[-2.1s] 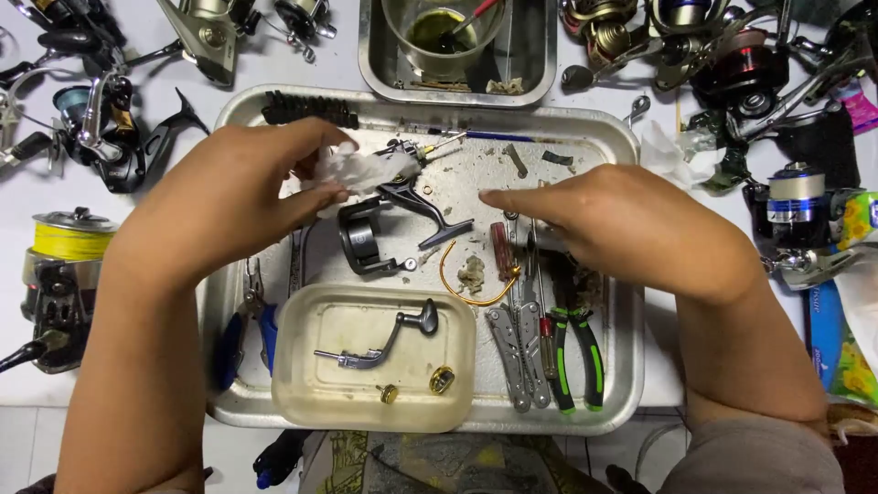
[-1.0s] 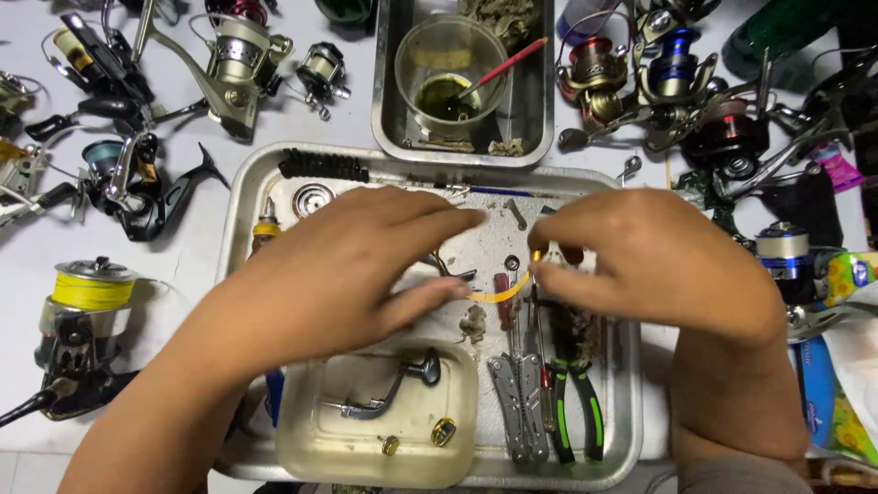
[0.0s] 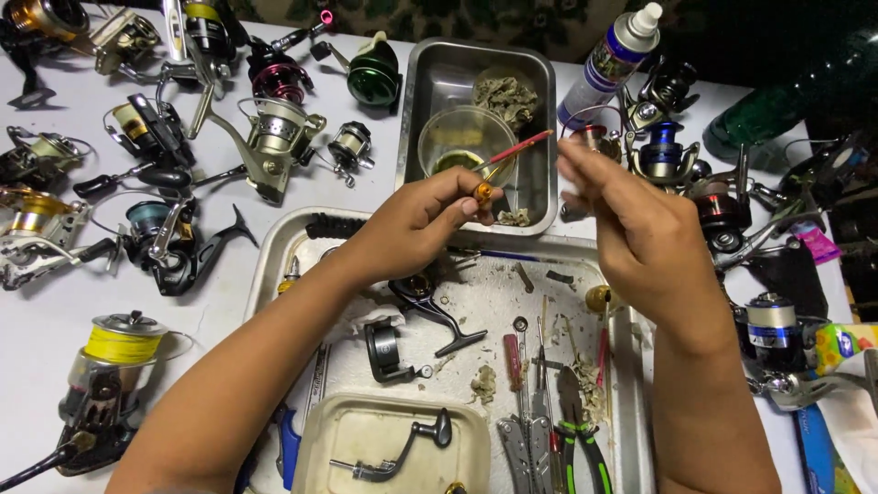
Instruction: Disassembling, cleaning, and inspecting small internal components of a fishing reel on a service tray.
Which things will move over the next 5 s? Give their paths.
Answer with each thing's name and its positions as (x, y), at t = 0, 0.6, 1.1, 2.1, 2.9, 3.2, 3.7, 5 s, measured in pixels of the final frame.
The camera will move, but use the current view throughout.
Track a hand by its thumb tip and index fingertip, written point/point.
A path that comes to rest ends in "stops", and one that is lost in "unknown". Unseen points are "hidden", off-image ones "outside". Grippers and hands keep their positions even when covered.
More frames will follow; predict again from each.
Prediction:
gold bail wire: (491, 176) (469, 150) (442, 123) (429, 98) (459, 107) (460, 103) (466, 127) (433, 94)
red-handled brush: (513, 151) (513, 151) (513, 151) (512, 150) (523, 144) (521, 149) (522, 152) (541, 137)
left hand: (476, 204)/(493, 205) (455, 190)/(470, 194) (425, 153)/(433, 153) (417, 135)/(427, 119) (457, 131)/(469, 124) (449, 134)/(461, 127) (449, 145)/(462, 143) (457, 154)/(472, 141)
right hand: (597, 205)/(567, 149) (532, 260)/(501, 212) (502, 266)/(472, 251) (523, 152)/(527, 148) (528, 145)/(524, 135) (524, 155)/(514, 149) (521, 156)/(519, 151) (542, 146)/(571, 140)

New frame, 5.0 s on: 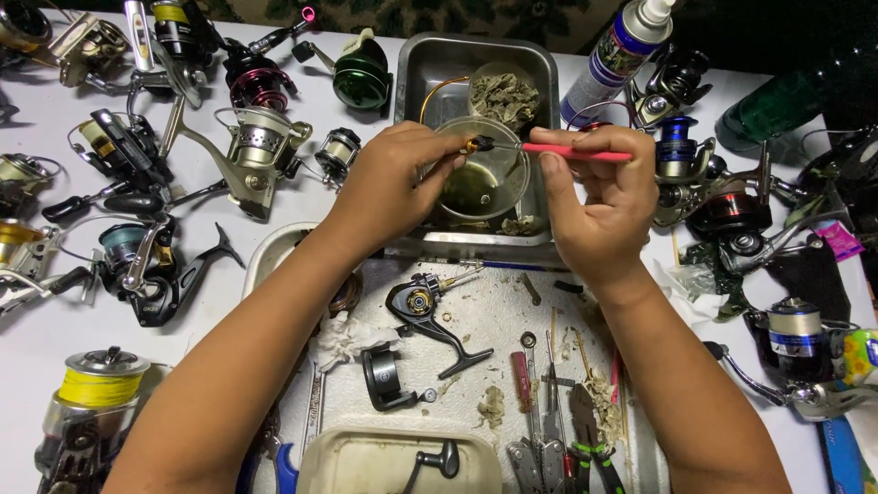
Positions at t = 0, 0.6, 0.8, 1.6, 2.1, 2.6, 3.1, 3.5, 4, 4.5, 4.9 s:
gold bail wire: (427, 99) (421, 94) (420, 95) (447, 111) (467, 134) (471, 138) (449, 108) (487, 132) (470, 143) (414, 110) (428, 104)
red-handled brush: (551, 150) (540, 169) (547, 171) (554, 173) (541, 181) (562, 157) (520, 167) (482, 217) stops
small soiled tissue scrap: (521, 225) (521, 225) (521, 225) (521, 225) (521, 225) (521, 225) (521, 225) (521, 225) (521, 225) (513, 222) (545, 197)
left hand: (455, 161)/(471, 147) (456, 162)/(471, 147) (458, 165)/(471, 150) (454, 159)/(472, 143) (450, 158)/(479, 146) (450, 150)/(474, 142) (458, 152)/(468, 128) (475, 154)/(485, 134) (456, 163)/(465, 151) (450, 166)/(462, 151) (460, 166)/(475, 152)
right hand: (549, 155)/(582, 147) (529, 175)/(558, 168) (535, 174)/(562, 172) (541, 178)/(568, 181) (523, 183)/(542, 194) (553, 160)/(571, 165) (510, 175)/(519, 162) (587, 140)/(580, 139) (563, 216)/(557, 210) (509, 223)/(519, 218) (558, 195)/(553, 196)

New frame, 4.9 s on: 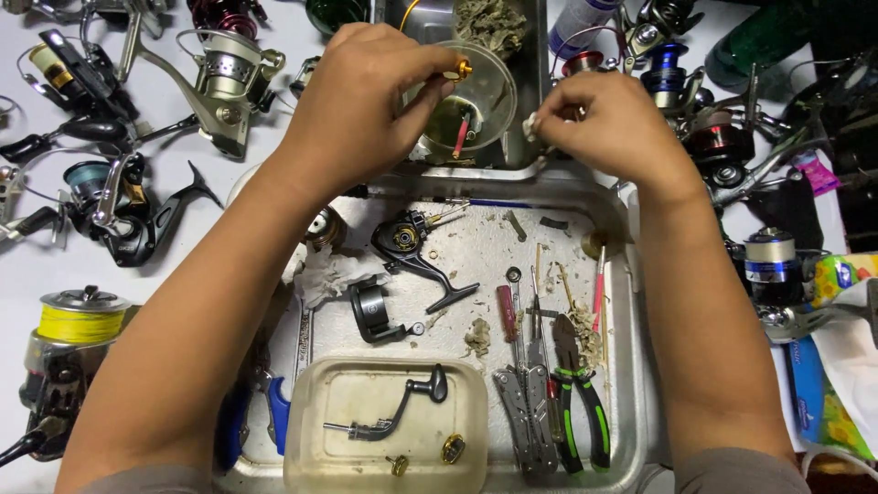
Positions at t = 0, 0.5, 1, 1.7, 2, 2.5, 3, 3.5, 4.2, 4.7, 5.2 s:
gold bail wire: (407, 14) (443, 56) (434, 66) (427, 64) (426, 75) (423, 68) (436, 52) (427, 58) (440, 6) (451, 11) (456, 16)
small soiled tissue scrap: (531, 128) (544, 121) (492, 129) (497, 148) (488, 147) (480, 146) (496, 163) (484, 150) (516, 121) (534, 123) (533, 126)
left hand: (442, 86)/(458, 70) (483, 146)/(499, 117) (478, 150)/(488, 127) (473, 150)/(491, 129) (471, 166)/(488, 136) (462, 158)/(481, 130) (472, 140)/(490, 127) (459, 152)/(486, 126) (486, 108)/(503, 94) (494, 120)/(512, 103) (484, 126)/(507, 117)
right hand: (545, 124)/(539, 127) (548, 116)/(537, 106) (494, 140)/(495, 124) (503, 141)/(501, 129) (497, 148)/(499, 144) (492, 150)/(492, 131) (503, 156)/(495, 147) (487, 150)/(494, 137) (531, 106)/(520, 106) (521, 130)/(531, 163) (524, 135)/(532, 167)

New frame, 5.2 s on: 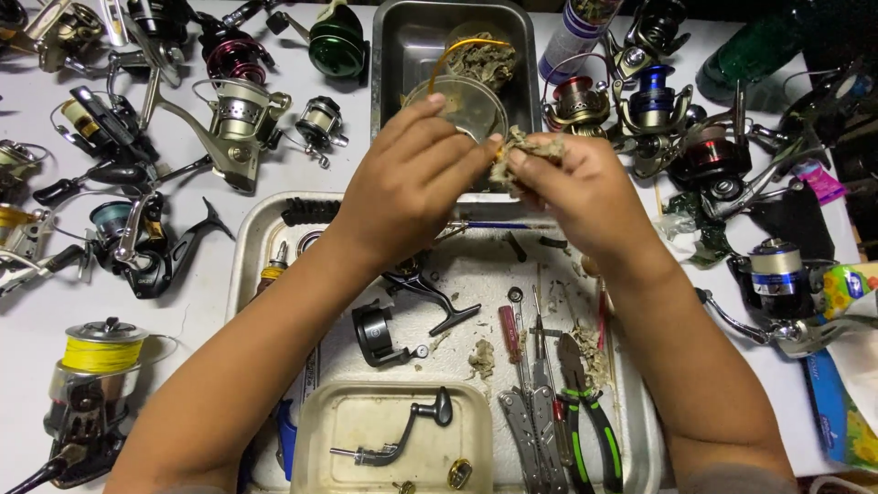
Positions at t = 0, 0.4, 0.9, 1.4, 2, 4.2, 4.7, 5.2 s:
gold bail wire: (442, 59) (442, 85) (464, 102) (480, 109) (486, 128) (432, 333) stops
small soiled tissue scrap: (521, 154) (518, 169) (512, 166) (541, 153) hidden hidden hidden (478, 278)
clear plastic cup: (458, 115) (458, 115) (458, 115) (458, 115) (458, 115) (446, 133) (453, 125) (456, 129)
left hand: (474, 156)/(495, 147) (468, 161)/(480, 135) (465, 174)/(486, 145) (446, 178)/(483, 144) (448, 149)/(470, 140) (407, 104)/(385, 109) (408, 125)/(400, 81) (418, 139)/(421, 103)
right hand: (514, 162)/(523, 192) (522, 158)/(516, 148) (521, 155)/(527, 148) (528, 155)/(534, 140) (534, 201)/(501, 188) (475, 312)/(479, 319) (468, 297)/(478, 303) (463, 207)/(446, 176)

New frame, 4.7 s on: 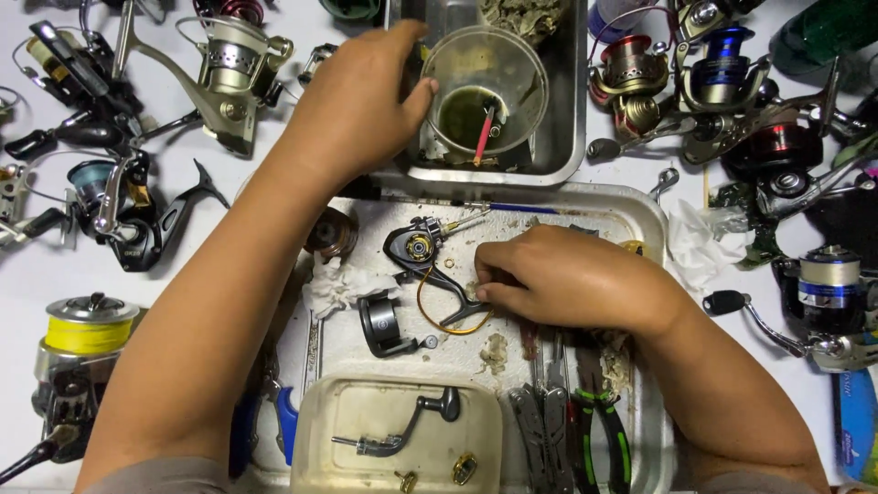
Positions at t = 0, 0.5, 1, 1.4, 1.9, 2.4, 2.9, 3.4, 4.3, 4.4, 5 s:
red-handled brush: (484, 134) (488, 143) (535, 93) (547, 84) (549, 83) (548, 86) (548, 89) (549, 84) (555, 82) (554, 83) (554, 95)
clear plastic cup: (484, 92) (489, 98) (491, 99) (502, 89) stops
tiny metal reel part: hidden hidden (468, 149) (479, 135) (493, 118) (508, 99) (494, 87) (492, 88) (485, 79) stops
left hand: (429, 87)/(422, 31) (440, 105)/(446, 59) (439, 104)/(446, 61) (427, 90)/(475, 49) (496, 102)/(492, 110) (501, 93)/(497, 96) (484, 104)/(510, 50) (489, 100)/(510, 81) (484, 99)/(498, 55) (485, 94)/(498, 54) (483, 95)/(493, 13)
right hand: (486, 292)/(495, 297) (487, 189)/(470, 152) (541, 91)/(539, 76) (549, 90)/(544, 75) (547, 95)/(546, 85) (545, 97)/(544, 85) (550, 98)/(547, 81) (556, 95)/(548, 79) (565, 94)/(565, 77) (567, 94)/(567, 80) (568, 111)/(572, 99)

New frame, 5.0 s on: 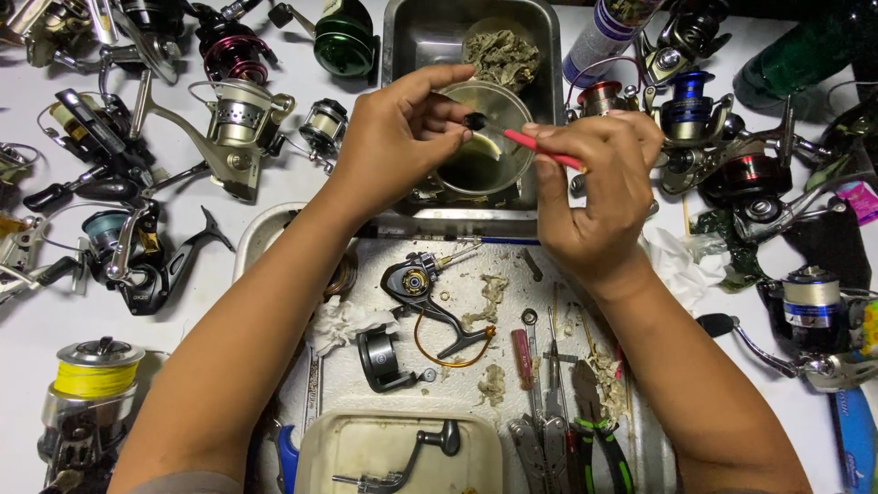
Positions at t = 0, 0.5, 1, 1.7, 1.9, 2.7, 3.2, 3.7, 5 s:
left hand: (466, 141)/(471, 71) (462, 143)/(469, 70) (463, 141)/(470, 68) (466, 141)/(473, 71) (465, 140)/(472, 68) (467, 142)/(474, 65) (467, 147)/(478, 66) (469, 147)/(477, 64) (477, 137)/(481, 112)
right hand: (541, 156)/(545, 145) (539, 156)/(544, 145) (544, 162)/(543, 154) (531, 142)/(526, 129) (516, 157)/(510, 142) (540, 154)/(544, 142) (553, 151)/(554, 141) (554, 149)/(552, 139) (530, 145)/(536, 134)

